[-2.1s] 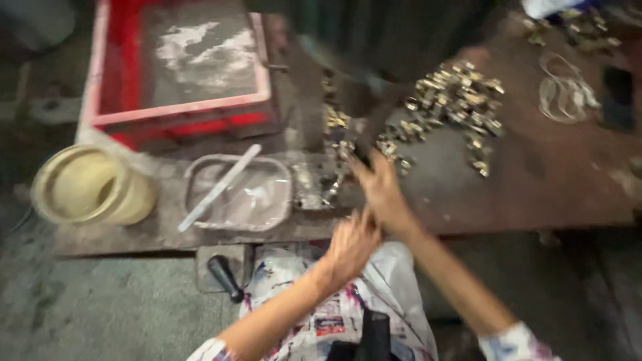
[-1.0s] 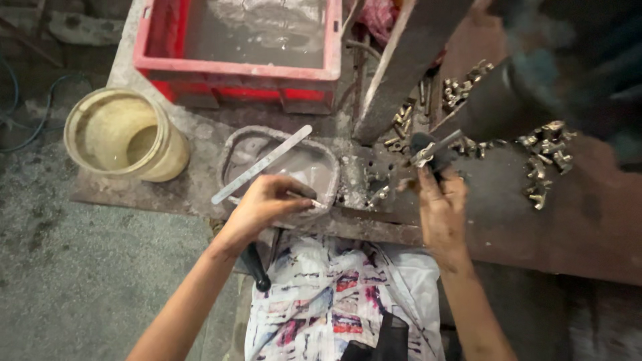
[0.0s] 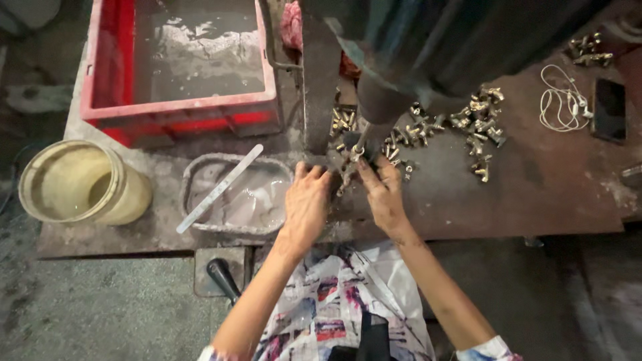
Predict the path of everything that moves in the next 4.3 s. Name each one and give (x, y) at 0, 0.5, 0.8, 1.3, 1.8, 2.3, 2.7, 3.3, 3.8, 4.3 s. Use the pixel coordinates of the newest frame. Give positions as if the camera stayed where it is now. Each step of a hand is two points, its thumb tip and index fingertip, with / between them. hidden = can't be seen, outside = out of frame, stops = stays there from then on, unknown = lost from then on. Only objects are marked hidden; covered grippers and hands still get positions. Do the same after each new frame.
black valve holder: (363, 152) (364, 154) (364, 153) (360, 172) (348, 181) (374, 161) (366, 172) (367, 153) (365, 137) (366, 153)
small dark lapping tool: (330, 178) (303, 201) (303, 181) (325, 178) hidden hidden hidden hidden hidden (288, 217)
brass valve body: (357, 150) (354, 154) (355, 155) (352, 171) hidden hidden hidden hidden hidden hidden
brass valve body: (344, 183) (344, 183) (344, 183) (344, 183) (354, 169) (365, 152) (341, 161) (346, 155) (345, 141) (355, 151)
brass valve body: hidden hidden hidden hidden hidden hidden (395, 154) (369, 164) (340, 175) (340, 175)
left hand: (328, 186)/(332, 171) (314, 210)/(309, 197) (320, 186)/(309, 162) (316, 183)/(322, 164) (254, 176)/(252, 154) (352, 162)/(356, 141) (381, 191)/(386, 182) (357, 217)/(373, 196) (366, 198)/(374, 176) (296, 231)/(298, 217)
right hand: (360, 162)/(354, 158) (359, 162)/(351, 157) (358, 163)/(350, 159) (356, 184)/(353, 176) (355, 205)/(346, 191) (362, 166)/(357, 158) (354, 168)/(369, 154) (360, 164)/(349, 156) (357, 156)/(348, 148) (359, 158)/(351, 152)

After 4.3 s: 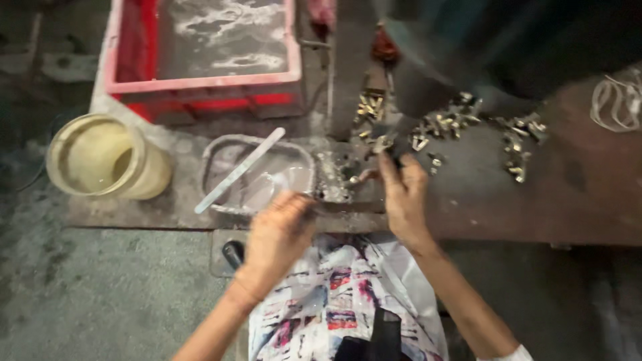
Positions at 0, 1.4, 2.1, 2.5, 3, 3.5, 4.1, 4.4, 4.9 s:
black valve holder: (394, 148) (387, 142) (395, 145) (394, 143) (387, 188) (383, 173) (394, 150) (389, 158) (395, 144)
small dark lapping tool: (306, 212) (340, 202) (349, 160) (326, 185) hidden hidden hidden hidden hidden
brass valve body: (381, 144) (380, 144) (387, 145) (387, 142) (375, 182) hidden hidden hidden hidden
brass valve body: (353, 178) (353, 178) (353, 178) (353, 178) (353, 178) (353, 178) (386, 140) (382, 146) (384, 134)
left hand: (313, 226)/(316, 212) (346, 209)/(345, 199) (341, 176)/(346, 158) (341, 190)/(334, 168) (346, 175)/(362, 149) (279, 163)/(281, 146) (379, 155)/(370, 131) (374, 160)/(361, 134) (369, 194)/(380, 174)
right hand: (386, 154)/(378, 146) (384, 152)/(376, 147) (387, 155)/(378, 152) (384, 157)/(376, 150) (381, 183)/(377, 175) (380, 195)/(374, 178) (385, 155)/(379, 143) (380, 162)/(375, 156) (379, 150)/(374, 146)

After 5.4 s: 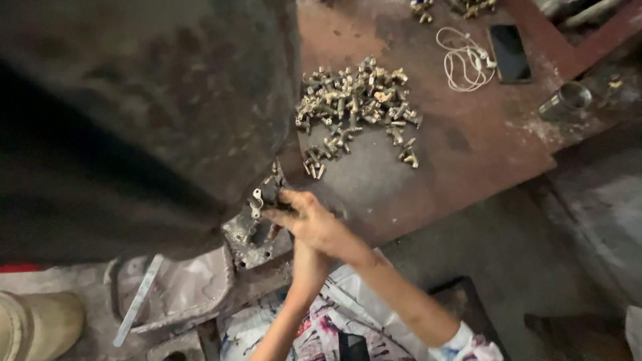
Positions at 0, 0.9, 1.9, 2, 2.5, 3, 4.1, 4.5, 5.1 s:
black valve holder: (274, 196) (274, 179) (272, 183) (275, 187) (267, 190) (268, 186) (273, 193) (278, 182) (316, 282)
small dark lapping tool: hidden hidden (199, 288) (190, 287) (196, 285) (239, 273) (232, 264) (200, 231) (262, 305)
brass valve body: (257, 204) (255, 184) (257, 189) (257, 193) (249, 196) (252, 193) (258, 198) (262, 192) hidden
left hand: (345, 235)/(342, 223) (274, 249)/(260, 217) (211, 295)/(208, 281) (195, 288)/(197, 276) (203, 285)/(207, 276) (249, 274)/(243, 266) (243, 267)/(233, 249) (207, 250)/(167, 235) (269, 299)/(275, 280)
right hand: (264, 215)/(262, 201) (263, 194)/(258, 187) (266, 198)/(264, 201) (266, 198)/(262, 198) (263, 201)/(256, 197) (263, 200)/(257, 196) (267, 204)/(261, 201) (280, 202)/(270, 192) (314, 288)/(309, 273)

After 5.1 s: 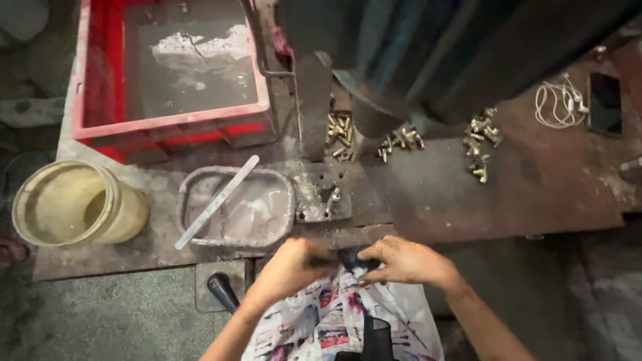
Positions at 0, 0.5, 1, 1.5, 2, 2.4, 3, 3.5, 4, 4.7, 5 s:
black valve holder: (361, 261) (362, 192) (358, 171) (361, 166) (365, 149) (368, 148) (369, 145) (357, 149) (365, 155) stops
small dark lapping tool: (321, 261) hidden hidden hidden hidden hidden hidden hidden (261, 217) (267, 219) (306, 228)
brass valve body: (332, 198) (345, 192) (344, 171) (339, 163) (342, 152) (344, 150) (345, 150) (335, 146) (358, 155) (362, 157) (356, 159)
brass valve body: hidden hidden hidden (415, 171) (365, 196) (356, 185) (341, 193) (329, 200) stops
left hand: (331, 257)/(338, 243) (344, 208)/(341, 186) (350, 215)/(360, 204) (405, 192)/(409, 173) (359, 217)/(366, 201) (345, 209)/(354, 182) (330, 205)/(341, 185) (386, 203)/(391, 192) (262, 228)/(271, 215) (270, 227)/(275, 221) (314, 229)/(310, 219)
right hand: (360, 265)/(356, 250) (357, 204)/(356, 187) (360, 188)/(357, 184) (351, 176)/(361, 160) (357, 167)/(343, 155) (359, 159)/(347, 147) (357, 158)/(344, 147) (345, 159)/(351, 150) (355, 169)/(347, 161) stops

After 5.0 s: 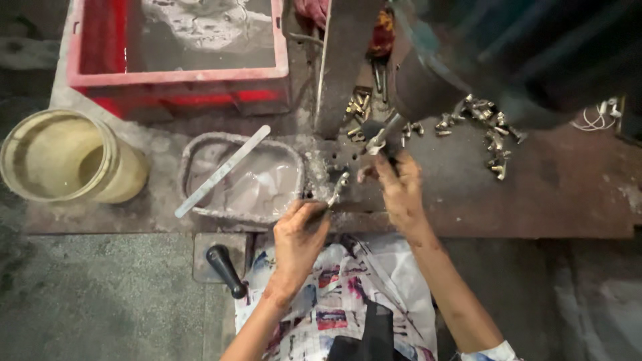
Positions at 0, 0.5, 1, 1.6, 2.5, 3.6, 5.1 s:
black valve holder: (385, 142) (385, 151) (386, 150) (379, 187) (377, 174) (376, 150) (385, 144)
small dark lapping tool: (318, 214) (329, 188) (315, 187) hidden hidden hidden (266, 200)
brass valve body: (375, 145) (377, 148) (377, 149) (365, 183) hidden hidden hidden
brass valve body: (342, 183) (342, 183) (342, 183) (342, 183) (364, 175) (363, 147) (375, 143)
brass valve body: hidden hidden hidden hidden hidden (391, 220) (340, 182)
left hand: (326, 215)/(323, 204) (328, 198)/(328, 184) (327, 200)/(320, 176) (343, 168)/(364, 139) (359, 193)/(363, 166) (393, 222)/(398, 214) (268, 209)/(275, 197)
right hand: (379, 157)/(371, 147) (379, 160)/(371, 150) (377, 162)/(370, 152) (368, 181)/(365, 168) (368, 185)/(368, 172) (366, 162)/(359, 150) (372, 152)/(364, 143)

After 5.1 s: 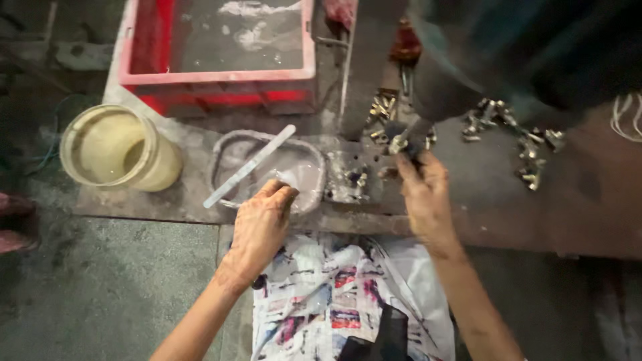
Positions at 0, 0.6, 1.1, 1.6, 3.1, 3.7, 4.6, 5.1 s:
black valve holder: (408, 145) (408, 147) (406, 146) (409, 150) (381, 186) (404, 156) (382, 144) (417, 141)
small dark lapping tool: (287, 196) (297, 196) (343, 213) (359, 169) hidden hidden hidden hidden
brass valve body: (360, 180) (360, 180) (360, 180) (360, 180) hidden (391, 148) (359, 141) (405, 132)
left hand: (289, 205)/(296, 194) (299, 205)/(303, 198) (353, 211)/(349, 206) (350, 180)/(357, 163) (291, 172)/(288, 154) (393, 162)/(396, 134) (441, 158)/(443, 134) (458, 172)/(450, 159)
right hand: (394, 153)/(387, 144) (398, 154)/(391, 143) (397, 157)/(389, 148) (398, 159)/(390, 149) (385, 211)/(371, 190) (393, 159)/(392, 144) (375, 157)/(380, 141) (406, 148)/(401, 137)

